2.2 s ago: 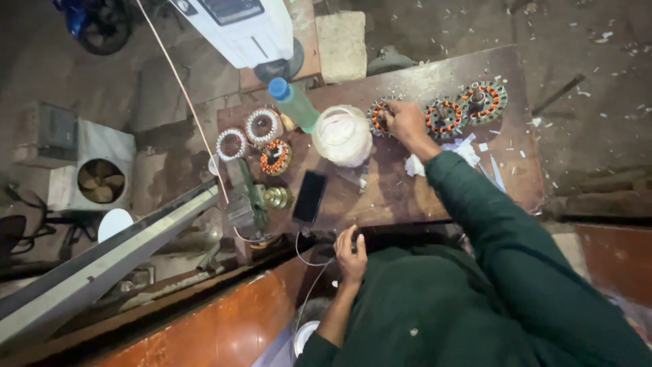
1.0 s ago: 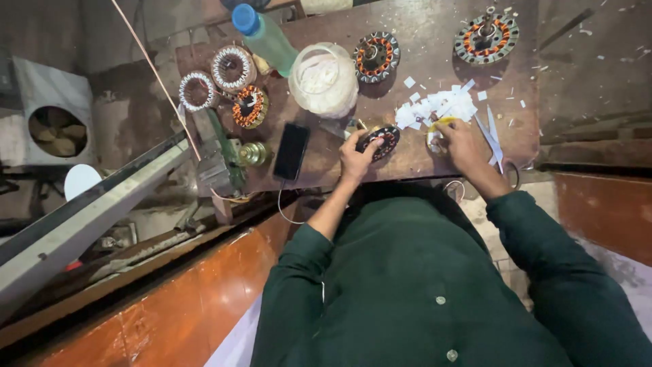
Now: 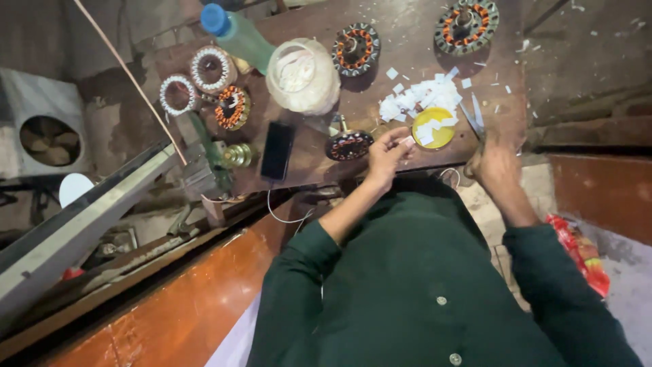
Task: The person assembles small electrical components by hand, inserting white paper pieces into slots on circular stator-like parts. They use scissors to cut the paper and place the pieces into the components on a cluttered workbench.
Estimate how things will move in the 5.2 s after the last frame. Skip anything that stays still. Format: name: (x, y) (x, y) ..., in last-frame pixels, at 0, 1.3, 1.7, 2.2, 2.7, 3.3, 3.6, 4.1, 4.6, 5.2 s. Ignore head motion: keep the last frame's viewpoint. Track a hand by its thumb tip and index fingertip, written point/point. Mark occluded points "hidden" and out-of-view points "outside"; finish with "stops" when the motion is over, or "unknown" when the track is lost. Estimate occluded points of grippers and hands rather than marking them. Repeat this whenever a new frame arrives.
scissors with reddish handles: (481, 136) (436, 162) (440, 166) (436, 170) (439, 171) (488, 167) (487, 169) (484, 170) (463, 162) (455, 156)
small white paper piece: hidden hidden hidden hidden hidden hidden hidden (436, 125) (426, 131) (426, 135)
left hand: (409, 142)/(409, 133) (408, 148)/(410, 137) (402, 145)/(404, 136) (407, 148)/(409, 141) (408, 149)/(408, 142) (423, 138)/(429, 124) (433, 135)/(438, 130) (432, 126)/(436, 116) (422, 130)/(424, 120) (421, 140)/(423, 132)
right hand: (469, 156)/(487, 129) (421, 199)/(425, 153) (423, 195)/(432, 156) (416, 203)/(424, 162) (419, 197)/(424, 160) (447, 194)/(466, 163) (444, 193)/(465, 162) (441, 194)/(462, 163) (431, 193)/(450, 158) (422, 197)/(437, 152)

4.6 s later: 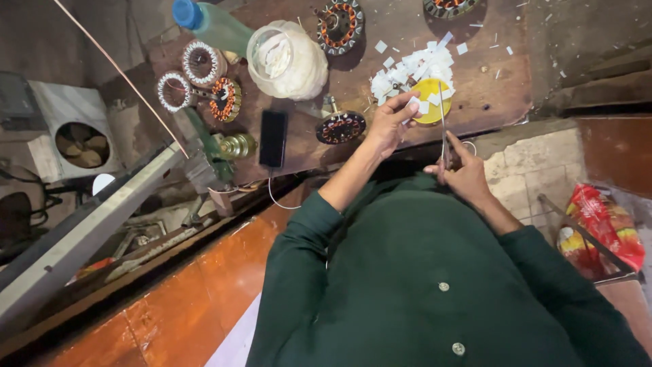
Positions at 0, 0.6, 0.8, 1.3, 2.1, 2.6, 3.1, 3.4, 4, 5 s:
scissors with reddish handles: (444, 137) (429, 136) (426, 135) (430, 140) (423, 149) (437, 139) (423, 156) (421, 150) (445, 142) (455, 137)
small white paper piece: (420, 105) (420, 110) (416, 116) (396, 121) (410, 126) (391, 131) (401, 126) (414, 126) (395, 112) hidden
left hand: (415, 105)/(418, 93) (414, 115)/(417, 107) (411, 118)/(415, 111) (398, 120)/(398, 114) (406, 127)/(409, 119) (394, 125)/(390, 108) (400, 127)/(400, 119) (407, 129)/(410, 121) (406, 116)/(401, 102) (433, 106)/(438, 93)
right hand: (429, 170)/(447, 131) (417, 175)/(431, 127) (416, 177)/(428, 126) (424, 176)/(431, 135) (421, 180)/(423, 136) (426, 171)/(438, 133) (415, 188)/(424, 145) (409, 185)/(422, 134) (429, 172)/(448, 130) (437, 173)/(459, 136)

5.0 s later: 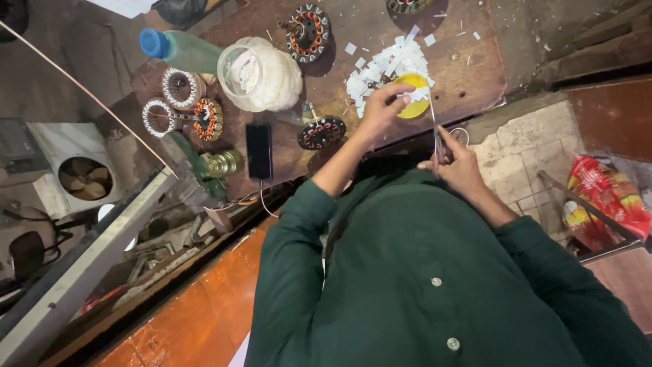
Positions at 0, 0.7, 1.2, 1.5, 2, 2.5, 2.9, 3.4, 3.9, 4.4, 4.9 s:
scissors with reddish handles: (435, 127) (410, 129) (404, 137) (402, 138) (433, 124) (450, 132) (446, 133) (426, 132) (410, 135) (415, 143) (405, 143)
small white paper piece: (415, 95) (401, 110) (394, 109) (391, 116) hidden hidden hidden hidden hidden hidden hidden
small white paper piece: hidden hidden hidden hidden hidden hidden hidden (415, 107) (399, 116) (384, 114) (394, 121)
left hand: (409, 100)/(412, 87) (397, 114)/(398, 104) (388, 117)/(389, 108) (387, 120)/(387, 111) (389, 111)/(378, 94) (420, 98)/(418, 84) (426, 96)/(426, 90) (408, 111)/(411, 102) (394, 119)/(396, 111) (379, 116)/(378, 105) (388, 125)/(389, 117)
right hand: (422, 165)/(439, 126) (404, 173)/(411, 121) (404, 177)/(407, 128) (400, 180)/(404, 129) (421, 163)/(433, 122) (433, 165)/(451, 126) (431, 167)/(447, 127) (413, 175)/(428, 125) (404, 173)/(414, 126) (410, 174)/(418, 137) (400, 181)/(407, 130)

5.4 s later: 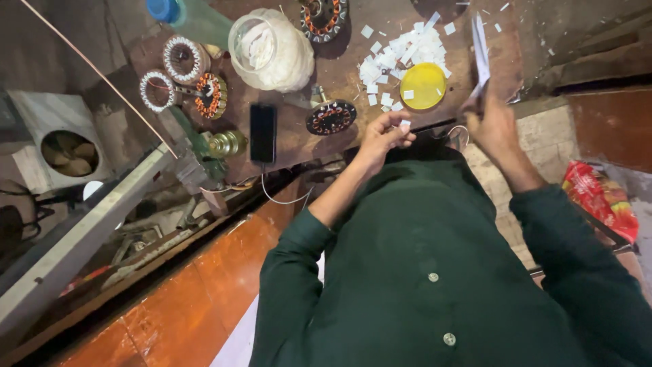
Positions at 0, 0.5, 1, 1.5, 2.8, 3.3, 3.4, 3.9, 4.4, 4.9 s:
small white paper piece: (404, 124) (375, 146) (332, 138) (331, 108) (327, 124) (319, 115) hidden hidden hidden hidden
left hand: (406, 127)/(409, 116) (373, 143)/(377, 135) (326, 139)/(331, 133) (323, 118)/(329, 109) (326, 130)/(323, 122) (324, 120)/(325, 105) (325, 121)/(329, 107) (321, 119)/(320, 107) (321, 115)/(315, 107) (321, 121)/(326, 109)
right hand: (466, 115)/(483, 82) (378, 157)/(372, 145) (338, 139)/(338, 134) (331, 117)/(335, 116) (332, 125)/(331, 123) (325, 114)/(329, 112) (324, 113)/(328, 110) (339, 112)/(340, 104) (390, 104)/(382, 86) (326, 118)/(324, 110)

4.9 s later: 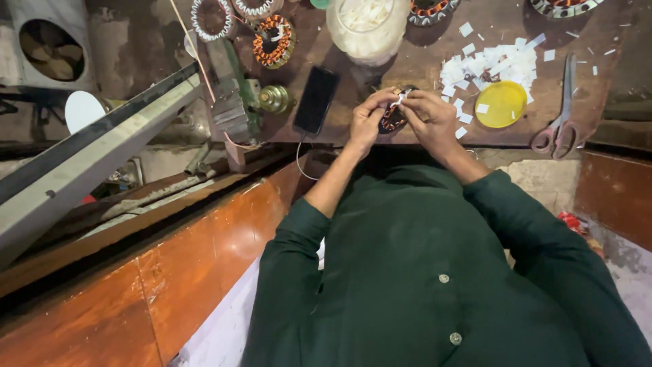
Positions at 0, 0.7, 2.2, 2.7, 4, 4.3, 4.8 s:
left hand: (384, 107)/(395, 96) (386, 101)/(394, 91) (404, 94)/(409, 96) (390, 99)/(393, 84) (392, 98)/(396, 85) (392, 96)/(395, 84) (401, 102)/(394, 91)
right hand: (404, 107)/(406, 98) (396, 108)/(398, 99) (407, 113)/(406, 102) (403, 101)/(407, 97) (398, 103)/(398, 95) (399, 100)/(400, 91) (446, 97)/(453, 88)

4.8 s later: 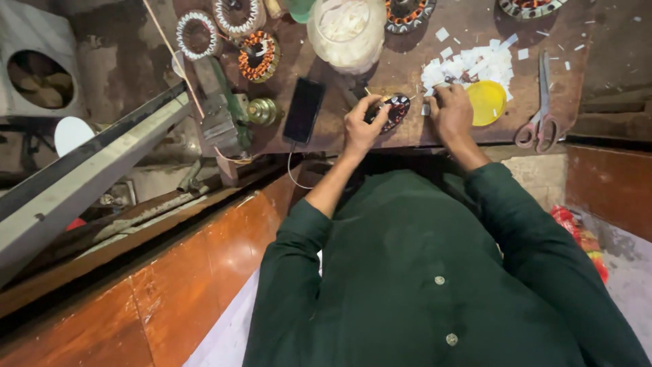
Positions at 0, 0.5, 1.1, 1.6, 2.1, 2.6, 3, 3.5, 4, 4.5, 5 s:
left hand: (386, 106)/(378, 97) (381, 109)/(375, 99) (378, 100)/(386, 92) (383, 105)/(386, 90) (385, 104)/(381, 92) (385, 101)/(378, 88) (388, 113)/(381, 87) (380, 104)/(382, 88) (383, 99)/(387, 85) (382, 100)/(382, 89) (388, 100)/(377, 89)
right hand: (429, 100)/(435, 90) (434, 94)/(434, 84) (393, 110)/(394, 104) (389, 104)/(392, 101) (400, 106)/(400, 97) (432, 110)/(429, 105) (428, 118)/(425, 101) (423, 99)/(423, 93) (390, 106)/(392, 102) (393, 107)/(391, 99) (443, 108)/(443, 99)

